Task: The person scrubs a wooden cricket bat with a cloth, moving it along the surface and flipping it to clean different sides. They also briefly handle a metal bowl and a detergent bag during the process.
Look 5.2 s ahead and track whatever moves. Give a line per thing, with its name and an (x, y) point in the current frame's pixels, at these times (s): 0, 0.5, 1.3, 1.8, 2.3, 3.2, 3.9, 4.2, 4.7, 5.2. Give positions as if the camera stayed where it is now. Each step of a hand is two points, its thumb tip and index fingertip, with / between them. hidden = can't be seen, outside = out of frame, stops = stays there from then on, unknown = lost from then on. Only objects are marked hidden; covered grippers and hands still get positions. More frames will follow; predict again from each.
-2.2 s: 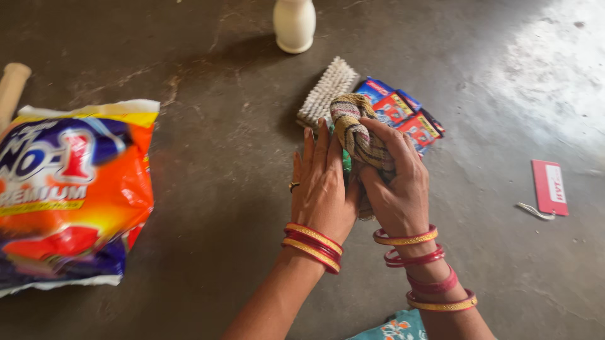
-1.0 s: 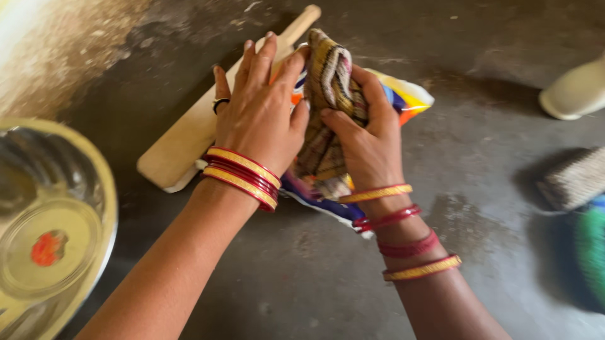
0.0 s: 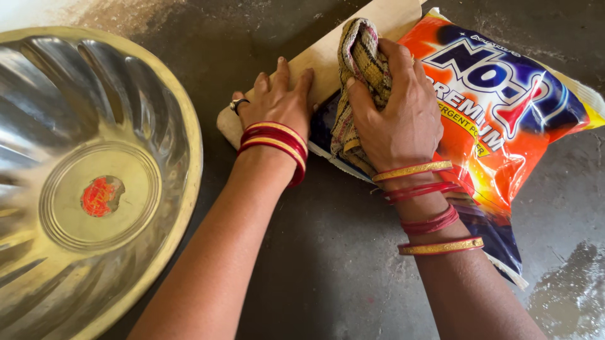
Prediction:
wooden cricket bat: (323, 64) (324, 57) outside outside (424, 172) (435, 295) (429, 292) (439, 290) (449, 285) (445, 286)
bunched checked cloth: (362, 90) (367, 84) outside outside outside outside (596, 259) outside outside outside
left hand: (308, 101)/(309, 62) (315, 114)/(298, 45) outside/(571, 142) outside (549, 211)/(495, 169) outside (551, 338)/(558, 269) (557, 335)/(560, 257) (551, 336)/(554, 262) (550, 337)/(552, 262)
right hand: (352, 81)/(381, 44) (361, 78)/(390, 40) outside outside outside (598, 324)/outside (564, 288)/(601, 255) (576, 275)/outside (575, 271)/outside (585, 262)/outside

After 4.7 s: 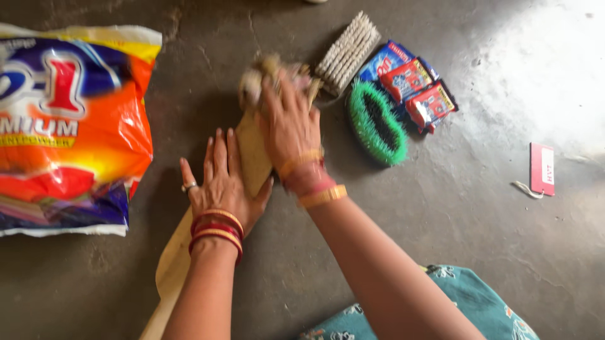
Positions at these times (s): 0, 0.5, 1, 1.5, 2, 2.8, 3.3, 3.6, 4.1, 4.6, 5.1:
wooden cricket bat: (225, 194) (224, 196) (229, 190) (233, 191) (212, 175) (221, 182) (220, 180) (219, 171) stops
bunched checked cloth: (272, 85) (274, 80) (270, 85) (260, 86) (279, 84) (232, 142) (227, 134) (268, 87) (302, 69) (293, 75) (306, 75)
left hand: (271, 180)/(226, 130) (271, 182)/(225, 130) (270, 183)/(226, 131) (261, 206)/(207, 156) (239, 194)/(210, 140) (243, 193)/(193, 142) stops
right hand: (261, 120)/(269, 84) (260, 109)/(268, 71) (257, 109)/(264, 71) (251, 116)/(256, 76) (270, 115)/(277, 78) (249, 177)/(234, 141) (238, 175)/(222, 135) (272, 114)/(268, 83) (304, 109)/(300, 69) (293, 107)/(289, 69) (301, 106)/(303, 69)

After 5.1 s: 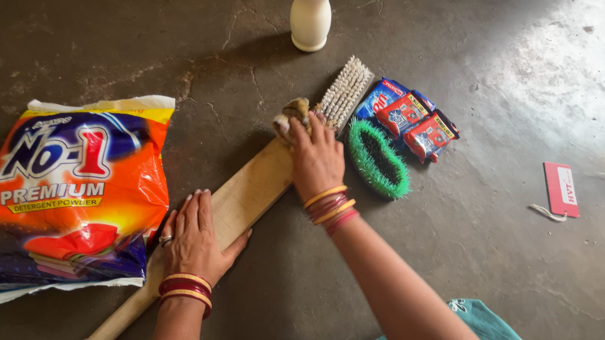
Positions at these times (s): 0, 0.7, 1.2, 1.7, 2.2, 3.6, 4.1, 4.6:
wooden cricket bat: (227, 215) (224, 217) (221, 216) (223, 215) (222, 217) (224, 224) (217, 223) (214, 226)
bunched checked cloth: (298, 121) (247, 159) (257, 151) (299, 131) (285, 130) (230, 193) (286, 136) (225, 156)
left hand: (248, 232)/(204, 188) (246, 231)/(202, 190) (244, 234)/(200, 192) (245, 233)/(202, 190) (248, 232)/(203, 189) (251, 234)/(206, 192) (243, 234)/(208, 191) (229, 229)/(202, 213)
right hand: (296, 148)/(295, 116) (257, 200)/(241, 170) (266, 189)/(256, 155) (285, 166)/(289, 131) (274, 162)/(280, 127) (252, 227)/(226, 201) (289, 166)/(285, 132) (229, 183)/(216, 154)

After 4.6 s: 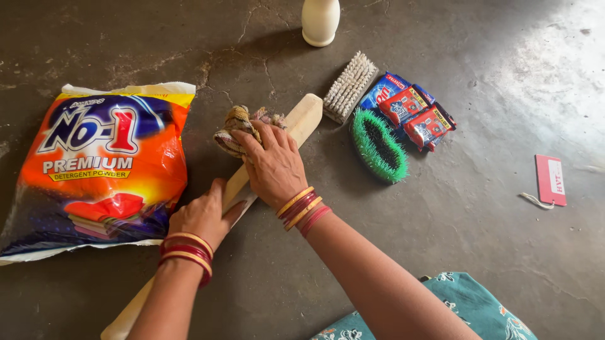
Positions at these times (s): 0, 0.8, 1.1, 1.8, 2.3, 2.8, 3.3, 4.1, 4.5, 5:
wooden cricket bat: (230, 200) (232, 195) (232, 198) (228, 196) (235, 202) (241, 218) (239, 214) stops
bunched checked cloth: (244, 132) (241, 143) (271, 111) (230, 162) (238, 146) (249, 170) (258, 180) (285, 124) (281, 129) (258, 155)
left hand: (243, 203)/(219, 189) (245, 201)/(220, 190) (246, 201)/(217, 195) (242, 202)/(218, 187) (246, 204)/(223, 193) (238, 203)/(213, 176) (240, 204)/(219, 179) stops
right hand: (247, 158)/(236, 130) (260, 165)/(244, 142) (273, 133)/(268, 112) (253, 186)/(231, 162) (258, 177)/(241, 152) (272, 202)/(254, 172) (276, 208)/(257, 184) (288, 153)/(283, 121) (290, 162)/(278, 134) (276, 184)/(260, 155)

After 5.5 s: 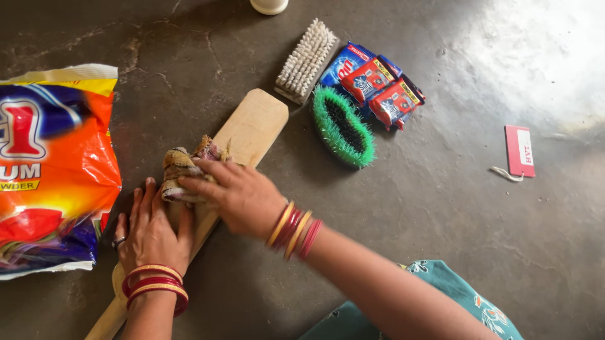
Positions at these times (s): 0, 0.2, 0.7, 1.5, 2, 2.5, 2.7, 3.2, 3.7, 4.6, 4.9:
wooden cricket bat: (197, 217) (192, 210) (192, 204) (187, 215) (193, 217) (194, 214) (189, 215) (192, 218) (189, 221) (193, 225) (198, 213)
bunched checked cloth: (189, 172) (228, 105) (230, 102) (208, 141) (194, 161) (190, 183) (264, 110) (209, 145) (186, 183) (177, 155) (290, 102)
left hand: (187, 206)/(159, 183) (185, 206)/(163, 184) (185, 206)/(163, 184) (189, 207)/(162, 184) (189, 207)/(163, 186) (191, 212)/(153, 181) (191, 210)/(165, 187) (192, 211)/(167, 189) (191, 213)/(157, 184) (198, 229)/(168, 203) (190, 225)/(164, 198)
right hand: (220, 205)/(184, 178) (237, 140)/(222, 107) (249, 138)/(231, 106) (226, 182)/(202, 144) (234, 190)/(196, 166) (222, 221)/(187, 191) (271, 154)/(257, 115) (243, 183)/(212, 153) (231, 211)/(198, 186) (221, 205)/(181, 182) (291, 151)/(273, 111)

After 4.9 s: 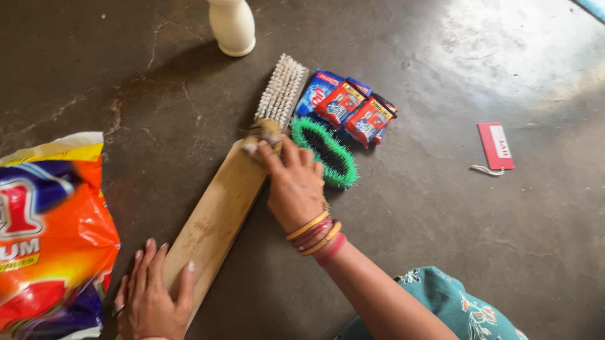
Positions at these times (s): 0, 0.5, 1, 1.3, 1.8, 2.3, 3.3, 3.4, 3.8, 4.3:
wooden cricket bat: (197, 255) (195, 264) (196, 269) (194, 265) (196, 256) (191, 255) (181, 250) (181, 245) (176, 250) (176, 253)
bunched checked cloth: (266, 140) (217, 178) (180, 227) (217, 158) (252, 144) (250, 143) (218, 165) (257, 139) (202, 166) (182, 197)
left hand: (190, 268)/(162, 245) (194, 270)/(167, 247) (196, 271)/(163, 246) (194, 270)/(165, 245) (227, 286)/(179, 237) (202, 279)/(170, 229) (185, 271)/(159, 259) (182, 272)/(154, 265) (182, 271)/(150, 269) (179, 266)/(147, 262)
right hand: (275, 185)/(251, 151) (250, 216)/(221, 186) (229, 256)/(184, 228) (247, 208)/(225, 176) (274, 186)/(253, 146) (268, 181)/(250, 139) (259, 194)/(221, 167) (275, 181)/(248, 138) (249, 205)/(218, 169) (230, 228)/(198, 196)

